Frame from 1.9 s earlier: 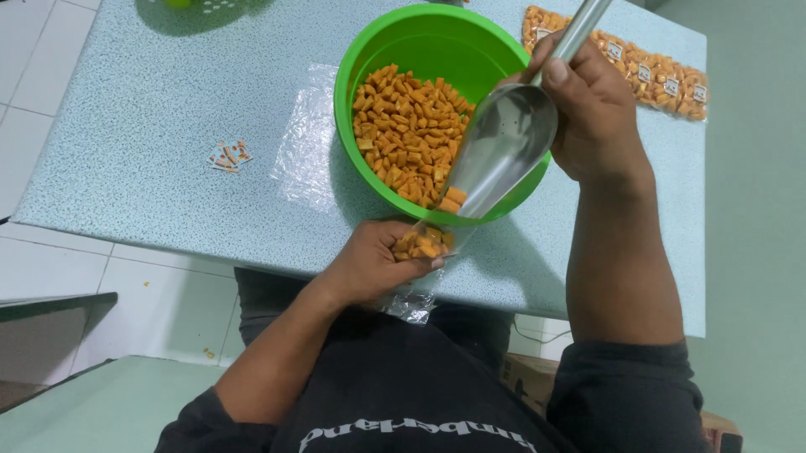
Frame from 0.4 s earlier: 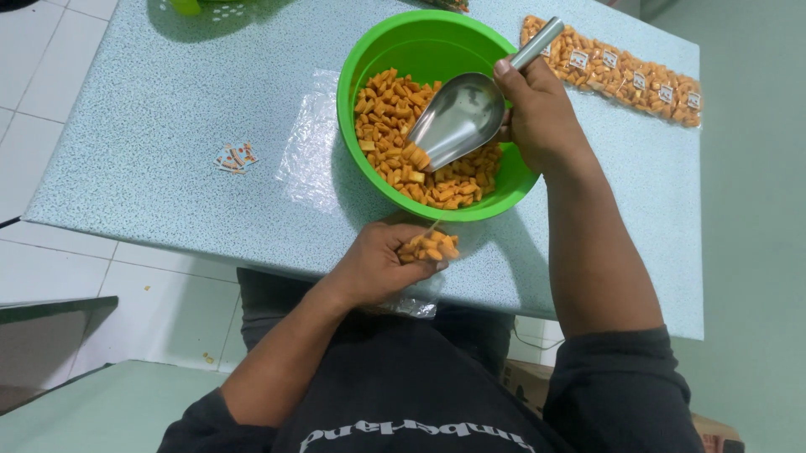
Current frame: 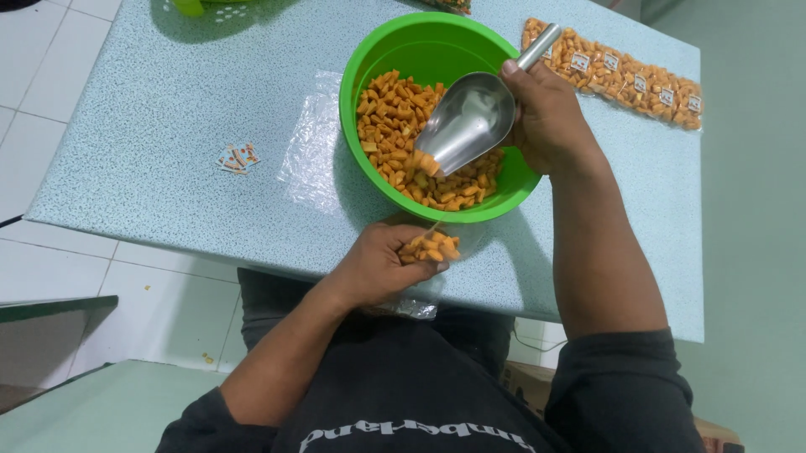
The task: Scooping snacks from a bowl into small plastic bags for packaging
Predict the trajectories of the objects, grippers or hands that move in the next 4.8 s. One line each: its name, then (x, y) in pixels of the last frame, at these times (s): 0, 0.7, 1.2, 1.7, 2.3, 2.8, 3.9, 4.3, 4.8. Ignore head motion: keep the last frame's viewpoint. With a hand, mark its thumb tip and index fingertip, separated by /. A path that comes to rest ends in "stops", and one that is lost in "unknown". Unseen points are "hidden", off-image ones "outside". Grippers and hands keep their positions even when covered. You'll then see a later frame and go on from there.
metal scoop: (476, 113) (466, 127) (453, 124) (450, 133) (516, 142) (462, 112) (457, 134) (464, 134) (521, 148)
right hand: (506, 65)/(507, 78) (486, 79)/(489, 86) (473, 75)/(475, 80) (465, 84)/(468, 86) (559, 90)/(546, 75) (491, 63)/(492, 69) (474, 85)/(473, 88) (477, 83)/(477, 94) (572, 97)/(560, 83)

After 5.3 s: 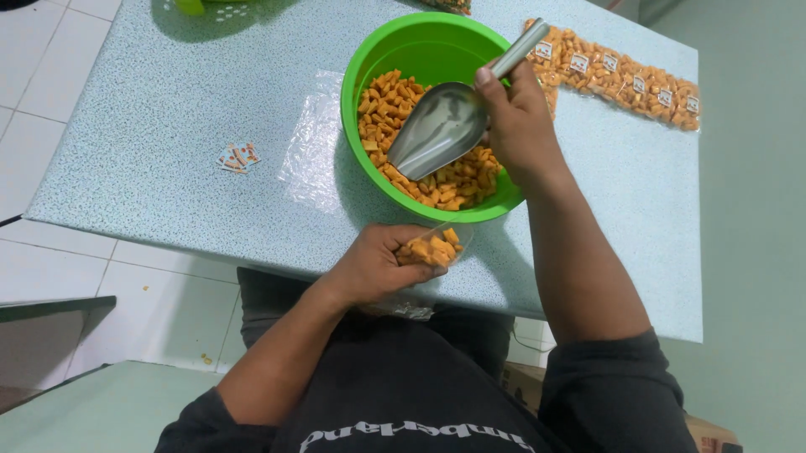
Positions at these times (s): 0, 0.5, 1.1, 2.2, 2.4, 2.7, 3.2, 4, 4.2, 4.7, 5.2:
metal scoop: (451, 118) (455, 126) (511, 116) (445, 48) (446, 68) (474, 125) (463, 125) (479, 107) (510, 116) (518, 111) (472, 139)
right hand: (482, 70)/(480, 79) (479, 77)/(479, 82) (553, 55)/(540, 64) (458, 33)/(464, 15) (469, 53)/(476, 34) (496, 81)/(496, 77) (483, 73)/(484, 81) (503, 59)/(505, 76) (540, 58)/(529, 67) (557, 59)/(554, 56) (479, 92)/(477, 92)

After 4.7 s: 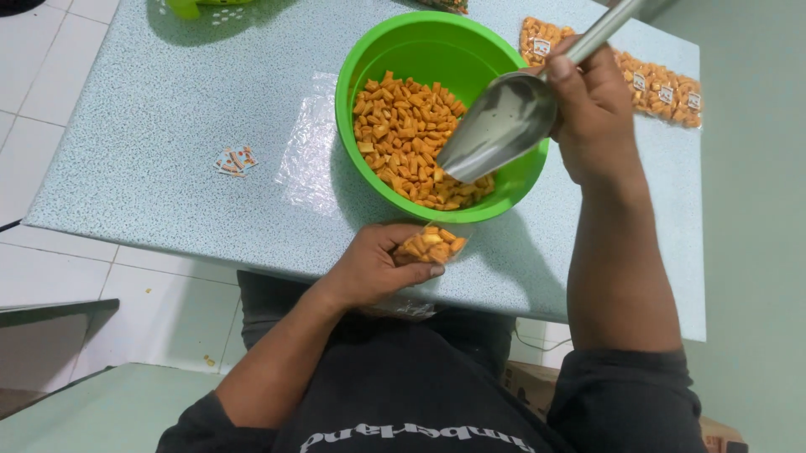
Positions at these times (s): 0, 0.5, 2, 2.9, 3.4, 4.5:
metal scoop: (514, 113) (469, 141) (477, 115) (476, 113) (525, 140) (449, 120)
right hand: (553, 62)/(550, 58) (475, 94)/(474, 94) (508, 63)/(506, 70) (499, 62)/(499, 69) (574, 89)/(562, 76) (475, 71)/(475, 77)

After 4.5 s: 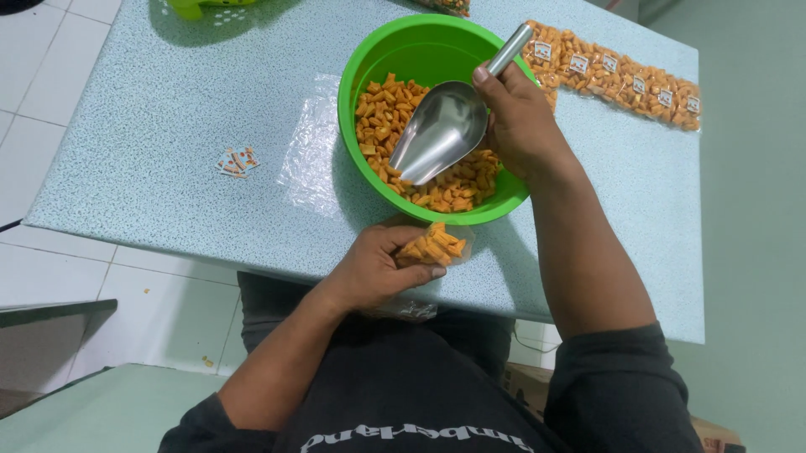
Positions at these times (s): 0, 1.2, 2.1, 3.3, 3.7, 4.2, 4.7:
metal scoop: (451, 121) (453, 135) (449, 123) (451, 132) (447, 134) (450, 128) (517, 153)
right hand: (477, 72)/(476, 78) (468, 84)/(467, 86) (471, 78)/(468, 82) (469, 85)/(467, 87) (464, 87)/(462, 90) (469, 84)/(470, 94) (560, 101)/(545, 87)

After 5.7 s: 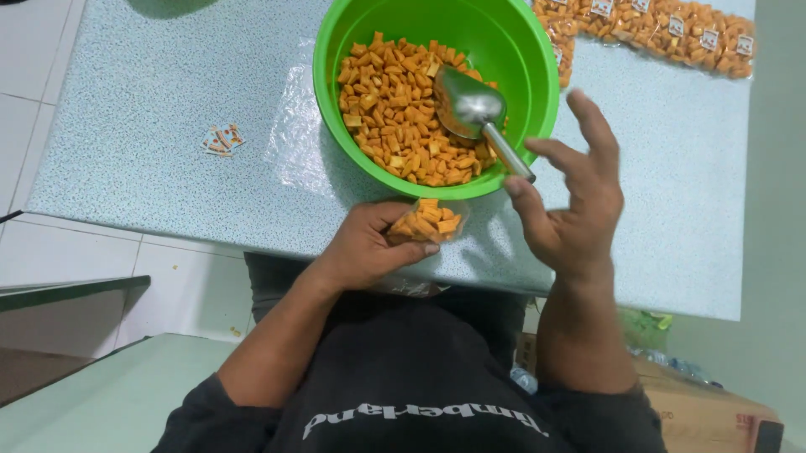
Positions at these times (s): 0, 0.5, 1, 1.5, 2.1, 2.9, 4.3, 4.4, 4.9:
metal scoop: (476, 111) (476, 111) (476, 111) (476, 111) (476, 111) (476, 111) (476, 111) (476, 111) (464, 66)
small clear plastic bag of snacks: (426, 224) (452, 280) (476, 304) (494, 309) (493, 282) (485, 282) (435, 262) (432, 257) (425, 248)
left hand: (435, 251)/(438, 237) (460, 303)/(469, 273) (473, 331)/(491, 291) (489, 343)/(505, 312) (480, 313)/(496, 291) (486, 314)/(503, 281) (439, 293)/(457, 253) (437, 290)/(455, 251) (433, 281)/(452, 241)
right hand: (513, 176)/(532, 142) (469, 303)/(479, 277) (511, 317)/(506, 305) (541, 309)/(534, 305) (560, 275)/(554, 274) (548, 272)/(542, 269) (563, 104)/(573, 57) (525, 134)/(514, 71) (477, 90)/(463, 79)

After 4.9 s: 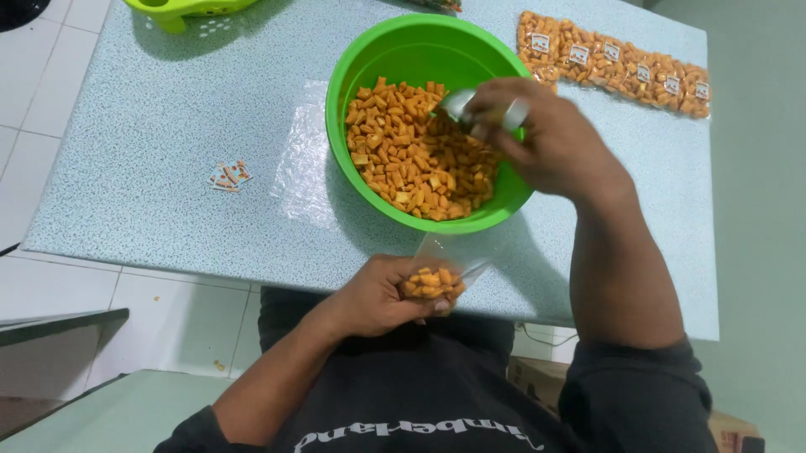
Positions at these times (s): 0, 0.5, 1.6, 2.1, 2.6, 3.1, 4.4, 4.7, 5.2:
metal scoop: (469, 109) (442, 78) (445, 86) (436, 99) (426, 101) (421, 110) (507, 113) (444, 118) (438, 126)
left hand: (443, 310)/(460, 271) (446, 312)/(461, 271) (444, 314)/(460, 280) (445, 314)/(460, 280) (445, 315)/(460, 281) (444, 316)/(459, 282) (446, 308)/(457, 250) (443, 310)/(457, 258) (445, 309)/(459, 257)
right hand: (483, 133)/(470, 123) (477, 40)/(476, 37) (474, 43)/(469, 51) (462, 56)/(457, 65) (450, 57)/(447, 67) (439, 64)/(441, 69) (551, 64)/(549, 64) (472, 76)/(470, 78) (461, 83)/(456, 87)

